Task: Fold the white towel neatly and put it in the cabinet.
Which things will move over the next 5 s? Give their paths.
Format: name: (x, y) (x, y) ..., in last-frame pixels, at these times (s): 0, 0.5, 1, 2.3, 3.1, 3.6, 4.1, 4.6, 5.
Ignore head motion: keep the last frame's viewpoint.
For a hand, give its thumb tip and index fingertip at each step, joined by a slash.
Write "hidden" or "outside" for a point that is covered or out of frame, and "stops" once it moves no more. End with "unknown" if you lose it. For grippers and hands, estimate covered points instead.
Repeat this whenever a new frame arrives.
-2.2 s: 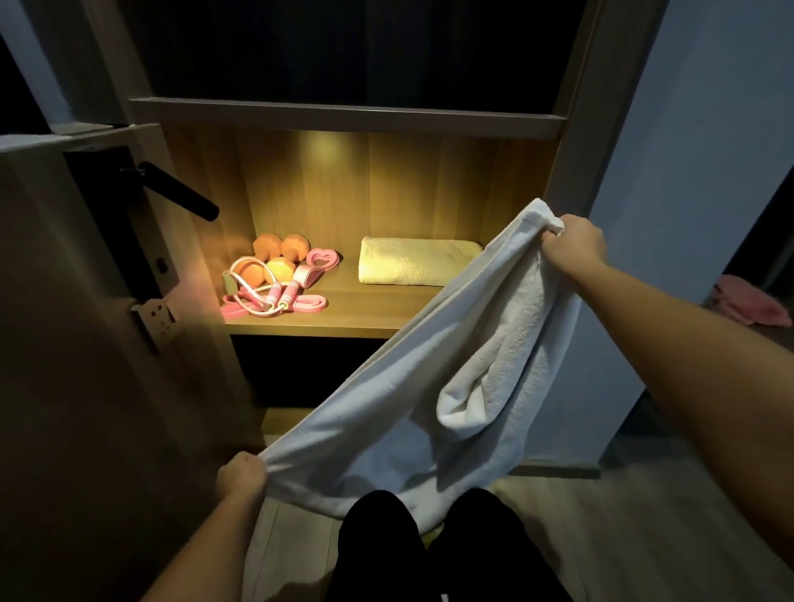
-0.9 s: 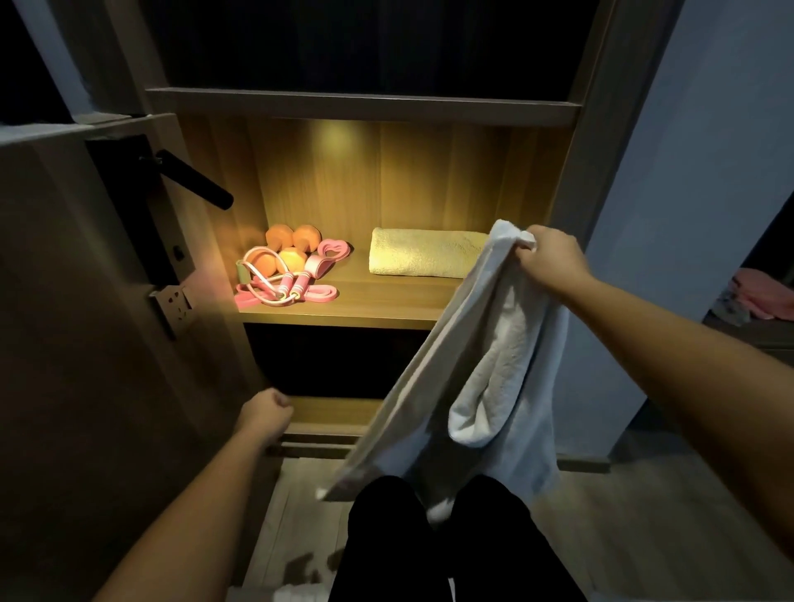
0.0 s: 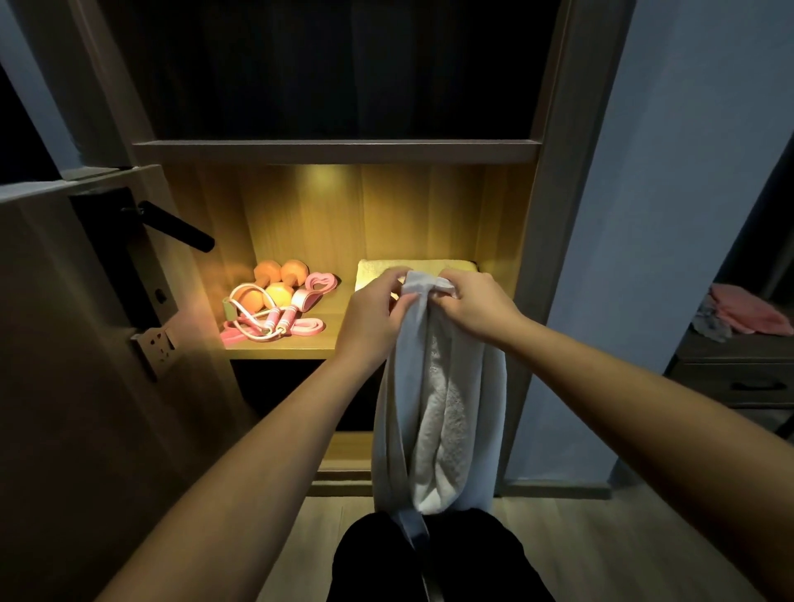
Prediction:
white towel: (438, 397) (443, 402) (442, 400) (406, 391) (394, 407) (415, 426) (423, 437) (417, 431) (418, 409)
left hand: (415, 290)/(412, 277) (415, 295)/(409, 292) (405, 283)/(405, 288) (177, 299)/(170, 297) unknown
right hand: (433, 289)/(438, 300) (430, 297)/(431, 301) (436, 289)/(435, 298) (606, 276)/(613, 288) (589, 304)/(593, 310) (423, 315)/(423, 321) (426, 320)/(412, 320) (404, 330)/(403, 325) (414, 291)/(408, 300)

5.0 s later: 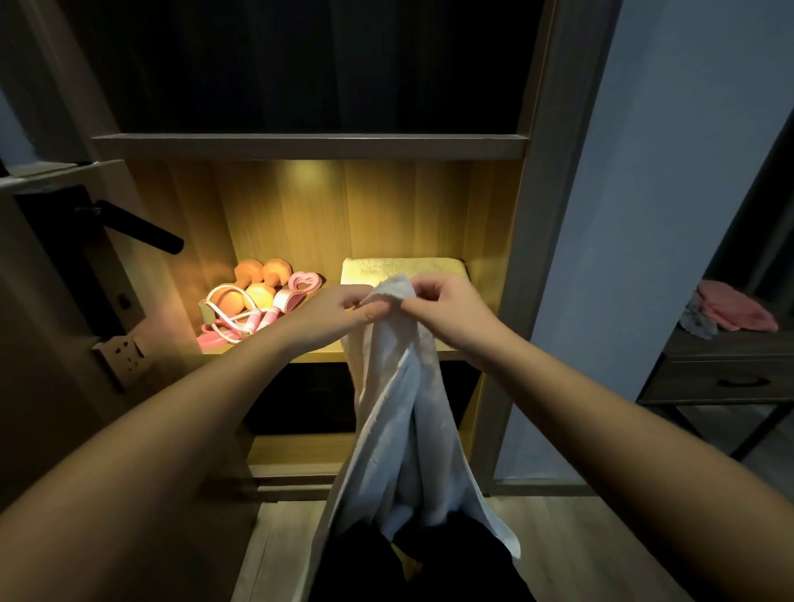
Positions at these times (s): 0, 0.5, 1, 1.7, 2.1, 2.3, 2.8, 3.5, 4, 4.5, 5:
white towel: (399, 422) (397, 251) (390, 246) outside outside outside outside outside outside outside outside
left hand: (399, 301)/(395, 314) (330, 166)/(322, 167) (328, 113)/(337, 110) (397, 535)/(398, 521) (360, 551)/(349, 552) (353, 569)/(346, 568) (344, 563)/(342, 553) (358, 564)/(350, 575) outside/(365, 597) outside (307, 518)/(303, 537)
right hand: (395, 297)/(388, 306) (449, 46)/(441, 76) (523, 37)/(496, 66) (510, 502)/(499, 517) (508, 512)/(507, 507) (511, 517)/(511, 523) (508, 516)/(505, 514) (507, 517)/(505, 517) (506, 528)/(505, 533) (506, 523)/(499, 518) (522, 505)/(511, 499)

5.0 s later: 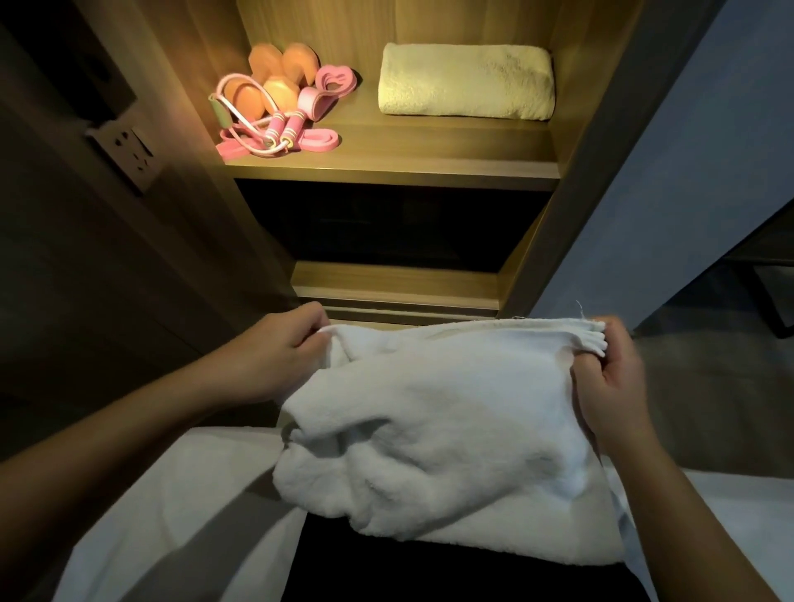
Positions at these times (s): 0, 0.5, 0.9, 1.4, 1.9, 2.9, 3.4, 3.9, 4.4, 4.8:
white towel: (453, 432) (454, 446) (453, 453) (452, 457) (452, 457) (435, 430) (453, 90) (487, 92) (455, 115) (488, 87)
left hand: (338, 331)/(334, 347) (334, 404)/(352, 407) (325, 489)/(331, 479) (307, 455)/(325, 453) (316, 469)/(338, 461) (266, 363)/(277, 345) outside outside unknown
right hand: (578, 344)/(567, 336) (578, 332)/(564, 335) (578, 347)/(563, 347) (572, 349)/(561, 346) (569, 352)/(557, 347) (592, 307)/(573, 308) outside outside outside outside

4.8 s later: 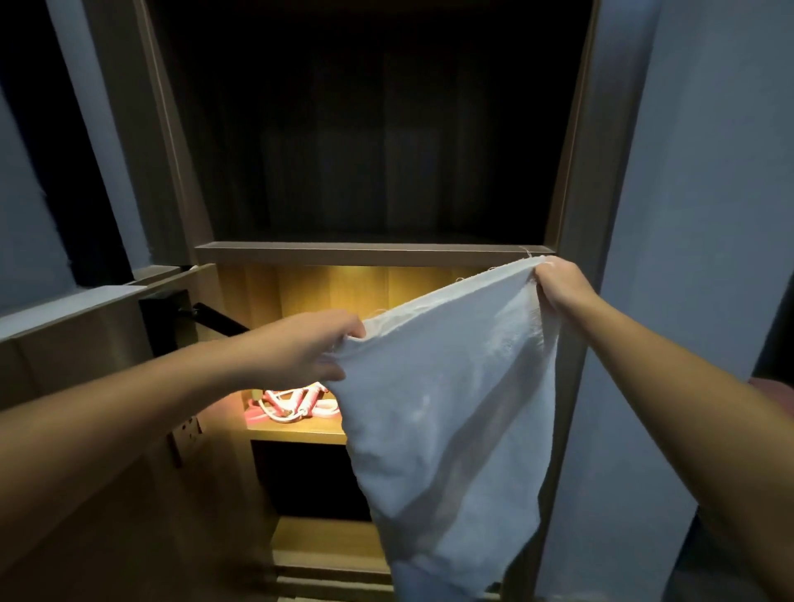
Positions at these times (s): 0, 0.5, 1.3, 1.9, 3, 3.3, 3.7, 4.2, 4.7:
white towel: (453, 422) (473, 408) (500, 382) (515, 383) (487, 394) (465, 391) (456, 402) (429, 377) (461, 410)
left hand: (353, 373)/(368, 345) (349, 345)/(354, 322) (359, 336)/(357, 317) (381, 342)/(382, 312) (390, 286)/(388, 297) (359, 257)/(352, 269) (352, 281)/(349, 272) (332, 240)/(336, 255) (403, 316)/(397, 314)
right hand: (543, 271)/(526, 271) (556, 243)/(537, 241) (568, 218)/(551, 219) (567, 216)/(551, 216) (591, 247)/(572, 244) (578, 242)/(566, 246) (548, 266)/(537, 261) (534, 247)/(533, 259) (557, 254)/(552, 269)

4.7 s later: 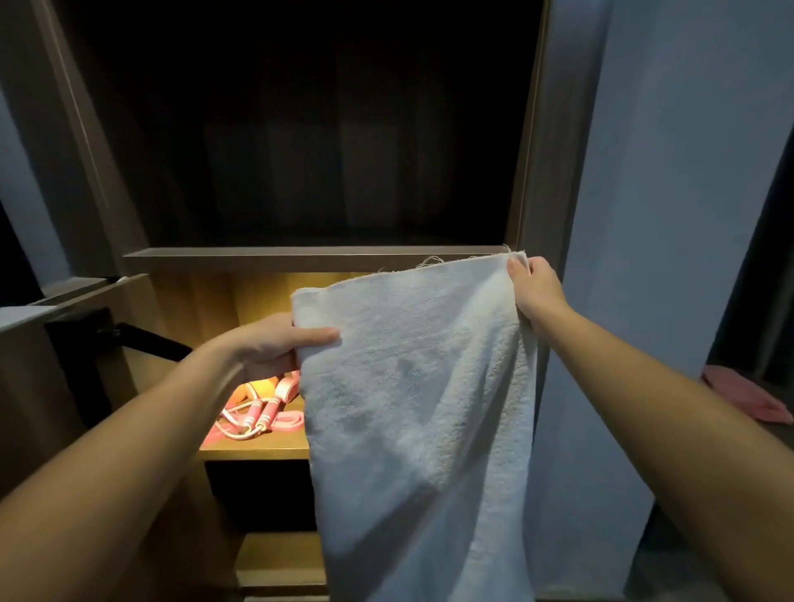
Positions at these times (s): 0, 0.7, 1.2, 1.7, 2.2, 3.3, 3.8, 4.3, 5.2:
white towel: (419, 428) (391, 380) (408, 439) (410, 446) (398, 432) (403, 413) outside outside outside
left hand: (349, 336)/(348, 327) (318, 263)/(325, 271) (314, 285)/(316, 300) (330, 343)/(315, 364) (319, 317)/(309, 335) (302, 301)/(314, 318) (192, 419)/(223, 475) outside outside
right hand: (517, 257)/(512, 272) (489, 267)/(483, 271) (499, 286)/(493, 312) (490, 326)/(501, 340) (485, 314)/(489, 328) (514, 292)/(506, 298) (630, 384)/(587, 400) outside outside

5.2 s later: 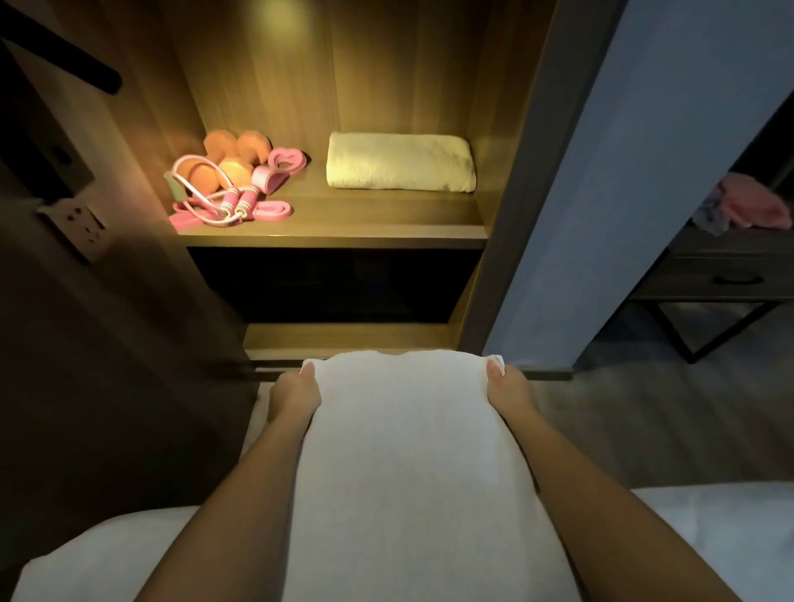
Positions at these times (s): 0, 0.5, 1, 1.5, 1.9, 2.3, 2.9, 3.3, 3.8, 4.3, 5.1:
white towel: (416, 478) (418, 507) (416, 499) (414, 504) (411, 503) (406, 460) (416, 255) (422, 339) (402, 203) (403, 333) (413, 480)
left hand: (301, 359)/(297, 381) (310, 399)/(305, 417) (300, 392)/(304, 413) (317, 384)/(313, 404) (318, 389)/(314, 415) (284, 334)/(292, 336) (209, 197)/(209, 173) (248, 231)/(235, 194) (200, 41)/(211, 61) (213, 189)/(216, 218) (303, 338)/(294, 357)
right hand: (495, 357)/(495, 373) (494, 386)/(495, 391) (500, 377)/(494, 388) (489, 378)/(490, 390) (489, 387)/(491, 404) (513, 335)/(511, 337) (669, 188)/(609, 164) (577, 218)/(598, 207) (598, 83)/(589, 94) (600, 199)/(595, 207) (497, 341)/(505, 350)

